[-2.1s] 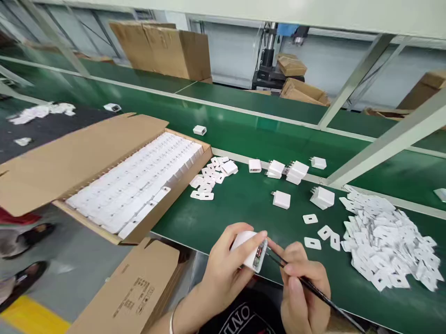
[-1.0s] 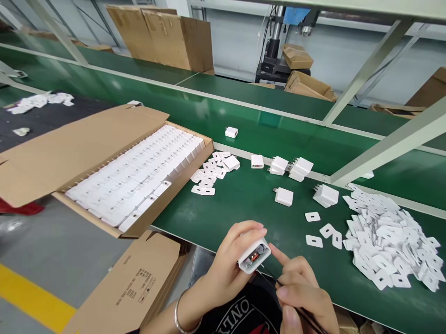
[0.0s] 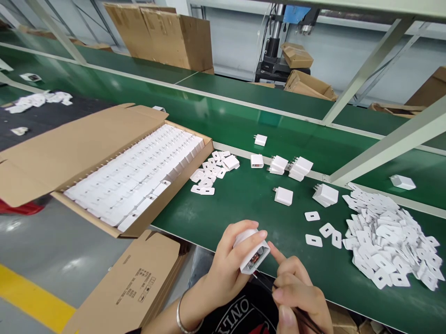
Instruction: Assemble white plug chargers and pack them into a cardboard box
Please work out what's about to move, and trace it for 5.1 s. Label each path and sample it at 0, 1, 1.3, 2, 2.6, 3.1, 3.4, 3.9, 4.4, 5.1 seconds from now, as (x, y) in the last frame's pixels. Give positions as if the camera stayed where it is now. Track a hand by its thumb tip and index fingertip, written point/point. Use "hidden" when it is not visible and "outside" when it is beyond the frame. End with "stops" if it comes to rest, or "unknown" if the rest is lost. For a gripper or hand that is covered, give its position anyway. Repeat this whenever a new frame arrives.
white plug charger: (254, 253) (253, 253) (253, 253) (255, 253) (234, 224) (238, 225) (263, 236) (270, 247) (274, 247) (276, 243)
black tweezers: (291, 305) (293, 300) (296, 300) (316, 293) (271, 223) (266, 203) stops
white slotted cover plate: (314, 240) (314, 240) (314, 240) (314, 240) (314, 240) (320, 242) (320, 243) (293, 258) (291, 260) (288, 251)
left hand: (251, 251)/(266, 233) (250, 249)/(264, 231) (250, 251)/(263, 231) (252, 249)/(266, 232) (238, 228)/(234, 217) (242, 226)/(241, 220) (264, 240)/(265, 230) (268, 242)/(278, 242) (264, 245)/(281, 236) (267, 236)/(283, 238)
right hand: (284, 300)/(271, 299) (290, 298)/(278, 293) (289, 291)/(278, 289) (303, 281)/(291, 280) (272, 220)/(261, 216) (317, 246)/(313, 238) (321, 249)/(314, 246) (281, 249)/(274, 253) (281, 244)/(273, 238) (280, 244)/(275, 234)

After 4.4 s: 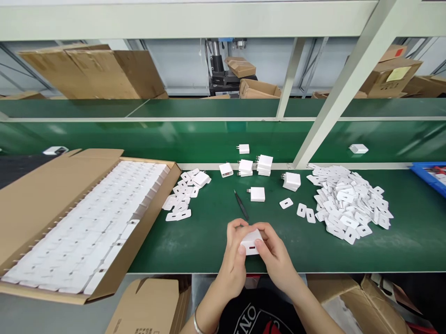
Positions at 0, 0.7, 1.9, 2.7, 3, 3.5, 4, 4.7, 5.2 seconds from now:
white plug charger: (251, 242) (254, 237) (251, 237) (158, 201) (140, 194) (146, 200) hidden hidden hidden
white slotted cover plate: (252, 249) (253, 241) (248, 241) hidden hidden hidden hidden hidden hidden
white plug charger: (226, 170) (226, 170) (226, 170) (226, 170) (226, 170) (226, 170) (226, 170) (228, 190) (239, 211)
white slotted cover plate: (302, 210) (302, 210) (302, 210) (302, 210) (302, 210) (302, 210) (290, 221) (298, 231) (299, 240)
left hand: (240, 243)/(256, 229) (243, 234)/(259, 231) (243, 242)/(257, 229) (164, 203)/(156, 192) (141, 196)/(136, 185) (153, 199)/(152, 196) (217, 183)/(216, 172) (223, 177)/(238, 183) (232, 199)/(251, 202)
right hand: (255, 237)/(250, 234) (256, 238)/(253, 230) (260, 240)/(252, 224) (290, 222)/(291, 207) unknown

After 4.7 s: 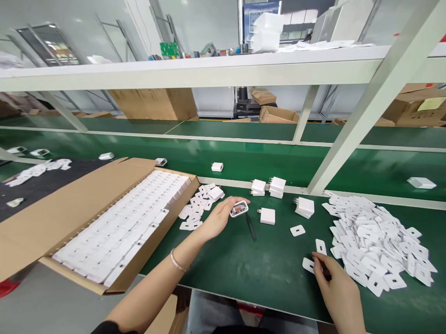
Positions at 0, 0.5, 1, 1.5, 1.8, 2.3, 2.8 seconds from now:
black tweezers: (251, 226) (251, 226) (251, 226) (249, 221) (298, 255) (290, 275) (287, 280)
white plug charger: (238, 209) (246, 232) (248, 250) (238, 281) (243, 279) (248, 283) (247, 281)
white slotted cover plate: (309, 265) (309, 276) (309, 264) stops
left hand: (235, 196)/(248, 203) (241, 218)/(258, 224) (246, 225)/(256, 242) (236, 242)/(228, 276) (243, 244)/(233, 276) (246, 249)/(236, 281) (245, 249)/(234, 278)
right hand: (314, 259)/(312, 256) (310, 277)/(307, 267) (269, 243)/(266, 235) (259, 217)/(252, 214) (299, 248)/(280, 254) (285, 274)/(273, 274) (280, 276)/(268, 272)

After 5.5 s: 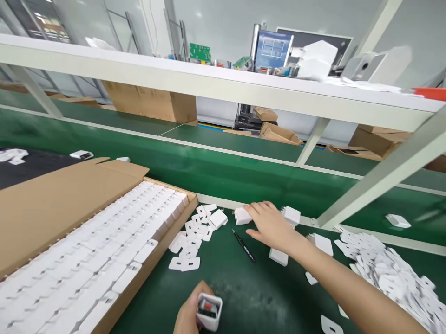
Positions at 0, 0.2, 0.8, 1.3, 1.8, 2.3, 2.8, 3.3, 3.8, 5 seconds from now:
white plug charger: (208, 311) (217, 288) (264, 313) (268, 326) (275, 327) outside (276, 324) outside (280, 327) (161, 228)
white slotted cover plate: (311, 277) (311, 276) (286, 311) (270, 326) (272, 329) outside outside outside outside hidden
left hand: (198, 287)/(207, 313) (204, 282)/(219, 288) (252, 303)/(266, 300) (264, 316)/(273, 310) (267, 321)/(276, 308) outside/(288, 321) (271, 325)/(268, 304) outside outside (164, 232)/(165, 232)
right hand: (250, 230)/(244, 212) (311, 263)/(293, 258) (306, 325)/(289, 307) outside/(269, 322) outside/(279, 298) (289, 330)/(274, 310) (288, 325)/(274, 309) (294, 328)/(277, 315) (291, 324)/(275, 307) unknown

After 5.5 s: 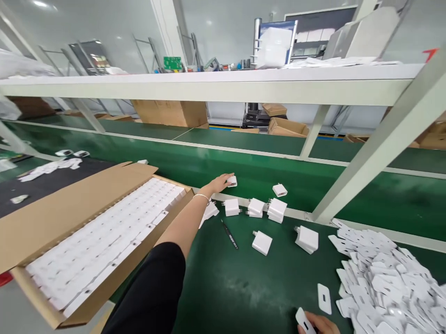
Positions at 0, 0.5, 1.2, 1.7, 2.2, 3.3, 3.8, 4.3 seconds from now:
white slotted cover plate: hidden hidden (249, 278) (248, 274) (247, 278) (242, 296) hidden hidden
white slotted cover plate: (324, 298) (324, 298) (324, 298) (324, 298) (324, 298) (324, 298) (315, 296) (307, 295)
white plug charger: (231, 181) (243, 197) (232, 287) (236, 286) (238, 286) (230, 296) (140, 210) (160, 203)
left hand: (234, 180)/(233, 176) (242, 184)/(250, 192) (245, 251)/(264, 259) (240, 254)/(261, 253) (245, 265)/(260, 261) (245, 278)/(255, 275) (175, 200)/(172, 191) (177, 200)/(180, 196)

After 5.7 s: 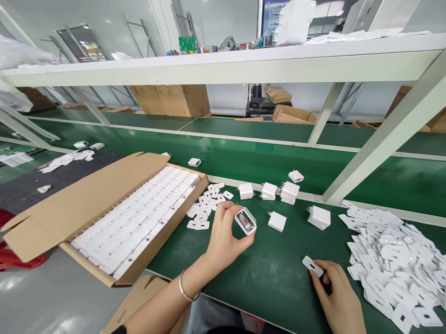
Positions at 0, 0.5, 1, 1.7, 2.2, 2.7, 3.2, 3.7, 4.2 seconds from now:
white slotted cover plate: (312, 266) (300, 264) (271, 256) (273, 261) (273, 264) (271, 265) (270, 269) (271, 270) (273, 274)
white plug charger: (245, 221) (248, 237) (263, 254) (272, 255) (272, 255) (272, 255) (270, 260) (270, 262) (272, 265)
left hand: (247, 225)/(244, 211) (245, 240)/(249, 224) (262, 254)/(269, 255) (261, 253)/(274, 244) (264, 253)/(277, 248) (261, 255)/(274, 251) (262, 260)/(267, 247) (259, 263)/(265, 248) (264, 267)/(269, 253)
right hand: (314, 270)/(314, 264) (306, 270)/(302, 261) (273, 265)/(270, 255) (274, 257)/(274, 247) (274, 257)/(275, 250) (269, 258)/(273, 251) (277, 266)/(274, 254) (286, 271)/(272, 249) (277, 267)/(273, 254)

